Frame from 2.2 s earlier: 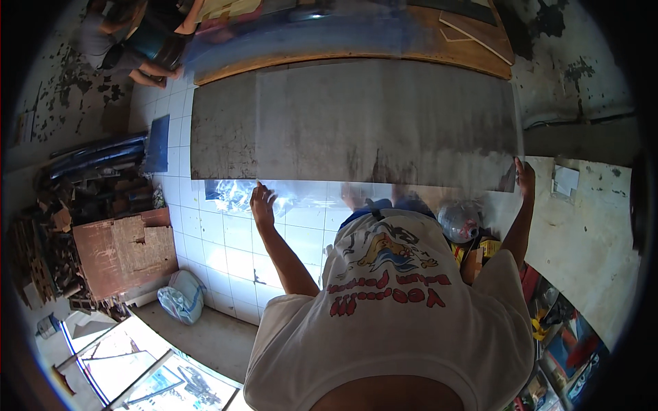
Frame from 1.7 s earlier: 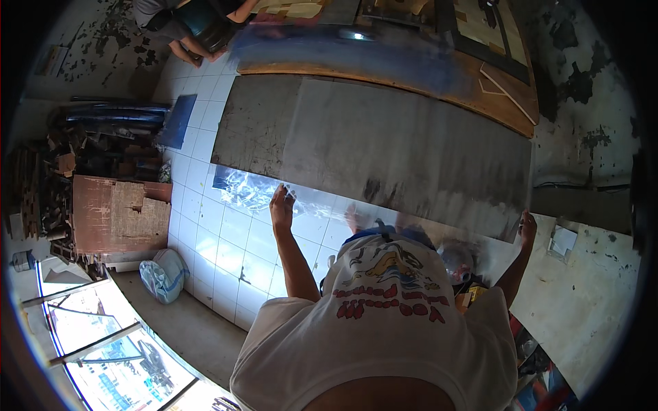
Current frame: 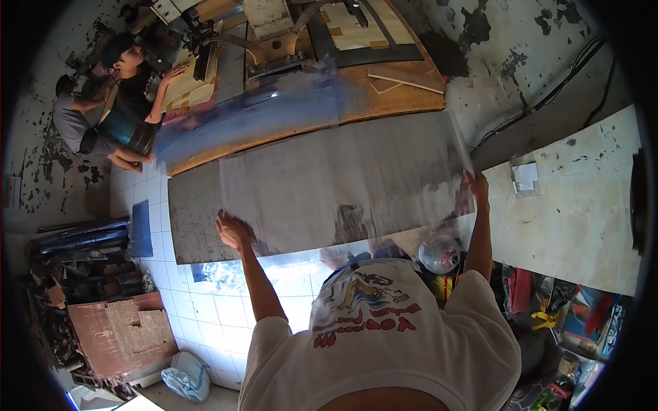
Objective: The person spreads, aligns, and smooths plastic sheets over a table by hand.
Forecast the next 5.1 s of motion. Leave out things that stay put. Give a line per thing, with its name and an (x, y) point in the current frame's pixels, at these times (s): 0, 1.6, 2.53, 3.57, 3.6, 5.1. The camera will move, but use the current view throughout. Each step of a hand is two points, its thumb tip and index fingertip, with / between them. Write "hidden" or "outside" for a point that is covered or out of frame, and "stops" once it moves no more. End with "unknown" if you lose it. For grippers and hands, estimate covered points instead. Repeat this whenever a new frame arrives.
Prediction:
large clear plastic sheet: (347, 187) (358, 193) (180, 179) (285, 209) (284, 208) (279, 215)
left hand: (227, 213)/(224, 212) (248, 210)/(247, 208) (359, 198)/(357, 182) (355, 218)/(354, 204) (356, 217)/(355, 204) (358, 237)/(361, 226)
right hand: (463, 170)/(473, 170) (499, 167)/(503, 175) unknown

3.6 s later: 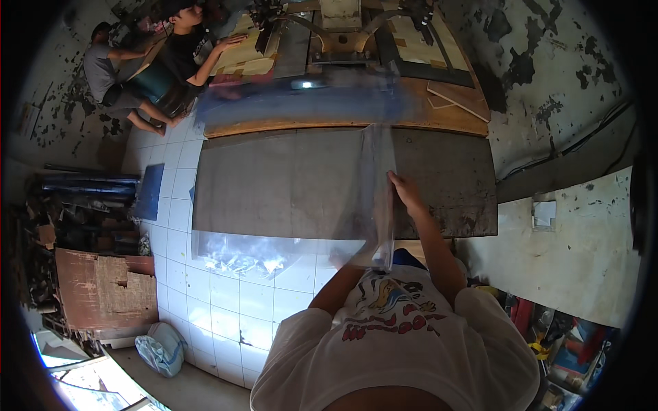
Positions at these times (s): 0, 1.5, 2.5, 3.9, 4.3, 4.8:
large clear plastic sheet: (324, 195) (319, 200) (378, 193) (374, 195) (368, 202) (363, 201)
left hand: (391, 219)/(392, 206) (389, 238)/(393, 228) (265, 243)/(269, 245) (264, 264)/(270, 258) (295, 256)/(298, 251) (288, 258)/(291, 255)
right hand: (391, 172)/(392, 182) (395, 184)/(395, 190) (506, 192)/(503, 196) (475, 164)/(479, 161) (291, 148)/(291, 143) (285, 156)/(286, 142)

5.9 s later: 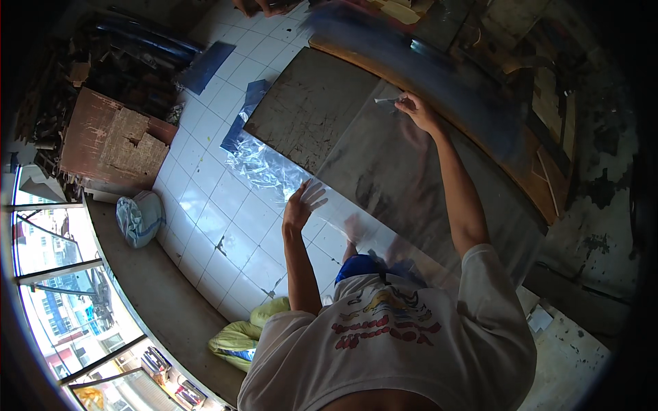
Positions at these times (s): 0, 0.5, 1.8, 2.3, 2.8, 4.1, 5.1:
large clear plastic sheet: (416, 195) (413, 192) (419, 201) (434, 207) (445, 213) (449, 218) (450, 220)
left hand: (299, 186)/(311, 182) (299, 198)/(306, 196) (261, 162)/(264, 157) (324, 143)/(310, 133) (343, 148)/(332, 147) (355, 116)/(340, 120) (392, 106)/(389, 96)
right hand: (394, 104)/(397, 100) (392, 99)/(393, 100) (469, 200)/(483, 189) (512, 268)/(518, 275) (532, 262)/(528, 270) (527, 273)/(525, 274) (527, 268)/(522, 273)

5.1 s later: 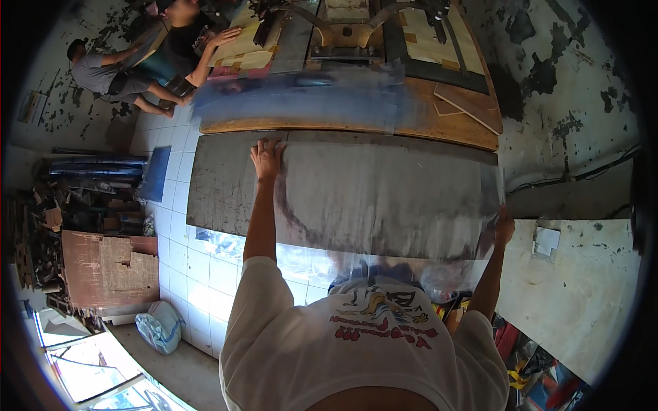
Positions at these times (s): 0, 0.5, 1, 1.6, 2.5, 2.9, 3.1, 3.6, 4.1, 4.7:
large clear plastic sheet: (386, 211) (388, 206) (382, 205) (377, 207) (376, 208) (377, 207) (380, 206) (374, 198) (372, 203) (353, 144)
left hand: (282, 145)/(276, 139) (280, 137)/(271, 139) (381, 189)/(378, 169) (258, 191)/(254, 196) (249, 185)/(249, 197) (252, 189)/(247, 198) (253, 222)/(232, 231) (241, 255)/(253, 238) (254, 238)/(259, 240) (130, 165)/(137, 160)
right hand: (503, 205)/(503, 212) (504, 203)/(503, 214) (500, 197)/(502, 207) (507, 213)/(508, 214) (503, 212)/(501, 216) (503, 207)/(501, 212) (502, 226)/(502, 223) (493, 266)/(493, 248) (495, 247)/(495, 241) (550, 147)/(546, 139)

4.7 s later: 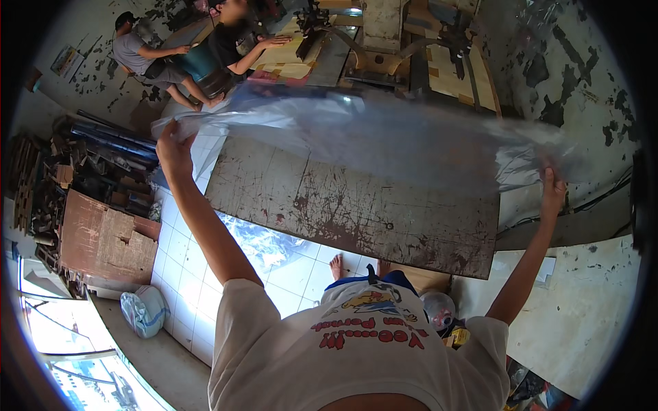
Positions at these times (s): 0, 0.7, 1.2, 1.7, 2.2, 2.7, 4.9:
large clear plastic sheet: (375, 139) (370, 138) (364, 163) (362, 148) (357, 158) (349, 170) (365, 213)
left hand: (173, 123)/(181, 122) (256, 125)/(225, 95) (232, 151)/(232, 134) (227, 140)/(221, 130) (216, 151)/(211, 140) (214, 181)/(219, 174) (264, 179)/(253, 171)
right hand: (546, 169)/(543, 163) (520, 159)/(517, 157) (518, 162)/(515, 162) (516, 173)/(512, 172) (503, 183)/(499, 182) (520, 199)/(524, 190) (481, 218)/(492, 214)

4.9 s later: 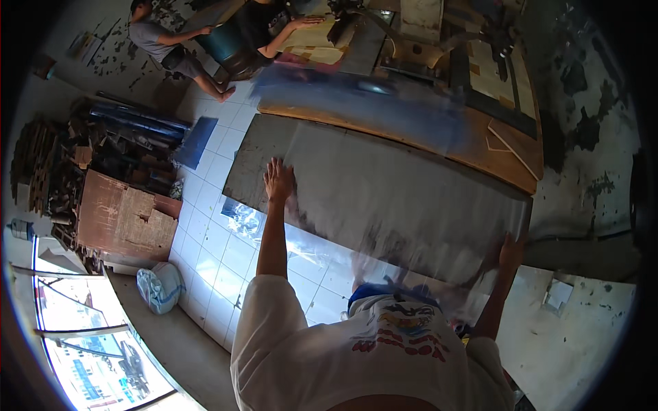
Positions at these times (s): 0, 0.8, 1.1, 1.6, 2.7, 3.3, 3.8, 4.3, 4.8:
large clear plastic sheet: (396, 216) (413, 214) (403, 213) (391, 210) (402, 221) (412, 219) (416, 221) (432, 225) (438, 227)
left hand: (291, 168)/(280, 158) (328, 131)/(319, 119) (319, 135)/(309, 124) (278, 236)/(257, 247) (289, 238)/(297, 233) (292, 232)/(289, 232) (316, 175)/(312, 161) (354, 166)/(355, 149) (333, 158)/(335, 152)
right hand: (511, 234)/(522, 231) (528, 241)/(527, 245) (508, 207)/(515, 205) (350, 149)/(354, 134) (511, 223)/(524, 216) (520, 261)/(527, 261) (527, 259)/(527, 265) (536, 264)/(536, 274) (537, 282)/(532, 292)

